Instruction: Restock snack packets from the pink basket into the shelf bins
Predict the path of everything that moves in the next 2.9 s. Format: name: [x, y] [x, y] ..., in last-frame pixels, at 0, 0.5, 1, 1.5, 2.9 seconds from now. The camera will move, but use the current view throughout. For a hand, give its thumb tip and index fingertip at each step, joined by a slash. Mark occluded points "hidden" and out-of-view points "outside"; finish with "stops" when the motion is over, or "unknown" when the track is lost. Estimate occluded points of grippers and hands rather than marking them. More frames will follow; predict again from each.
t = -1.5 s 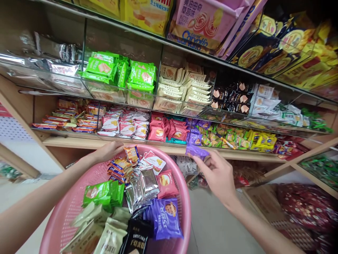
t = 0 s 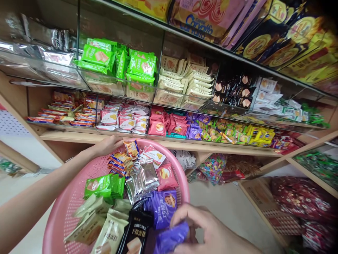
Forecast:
purple cookie packet: [172, 238] [160, 249] hidden hidden hidden
right hand: [177, 253]/[174, 232] outside outside/[169, 252] [159, 251]/[168, 248] [156, 233]/[169, 238]

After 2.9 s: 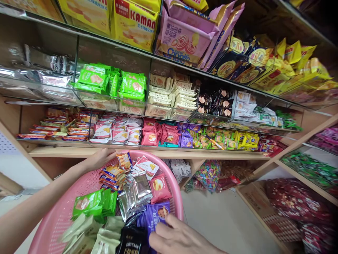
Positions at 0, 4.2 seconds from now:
pink plastic basket: [111, 209] [105, 191]
left hand: [119, 153]/[111, 160] [109, 157]/[111, 159]
right hand: [149, 249]/[163, 253] [70, 129]/[71, 131]

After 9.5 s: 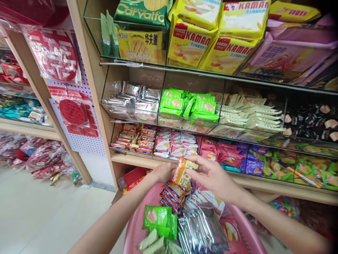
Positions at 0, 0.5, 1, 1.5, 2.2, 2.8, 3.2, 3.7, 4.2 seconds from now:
orange and cream snack packet: [183, 172] [195, 179] [198, 177] [198, 188] [183, 187] hidden hidden hidden hidden
left hand: [178, 173]/[177, 174] [182, 169]/[175, 175] [181, 169]/[174, 175] [182, 169]/[173, 176] stops
right hand: [187, 170]/[179, 158] [197, 175]/[190, 167] [203, 178]/[198, 169] [215, 205]/[203, 198] [190, 192]/[182, 186] [183, 189]/[178, 186] [185, 196]/[174, 185] [172, 199]/[172, 183] [177, 193]/[169, 184]

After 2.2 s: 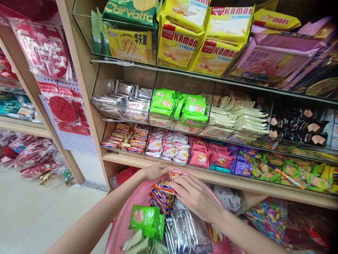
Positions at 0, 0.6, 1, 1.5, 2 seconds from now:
right hand: [177, 191]/[170, 186] [171, 189]/[166, 186] [172, 196]/[163, 185] [160, 198]/[161, 183] [166, 193]/[158, 184]

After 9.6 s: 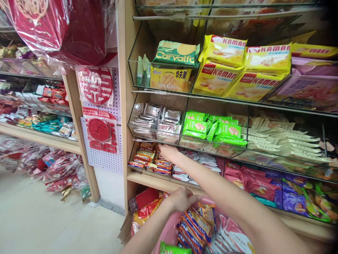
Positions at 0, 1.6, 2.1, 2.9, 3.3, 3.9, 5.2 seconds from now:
pink plastic basket: [203, 241] outside outside outside outside outside outside
orange and blue snack packet: hidden [157, 160] [213, 195] [218, 221] [203, 229] hidden hidden
left hand: [202, 196]/[196, 207] [203, 197]/[200, 193] [199, 200]/[201, 202] [202, 201]/[198, 208] [207, 201]/[198, 207] [209, 198]/[194, 204] [210, 197]/[194, 201]
right hand: [161, 151]/[159, 146] [158, 168]/[155, 153] [216, 187]/[203, 188] [219, 228]/[212, 210] [202, 229]/[193, 222] [188, 232]/[182, 228] [185, 223]/[183, 228]

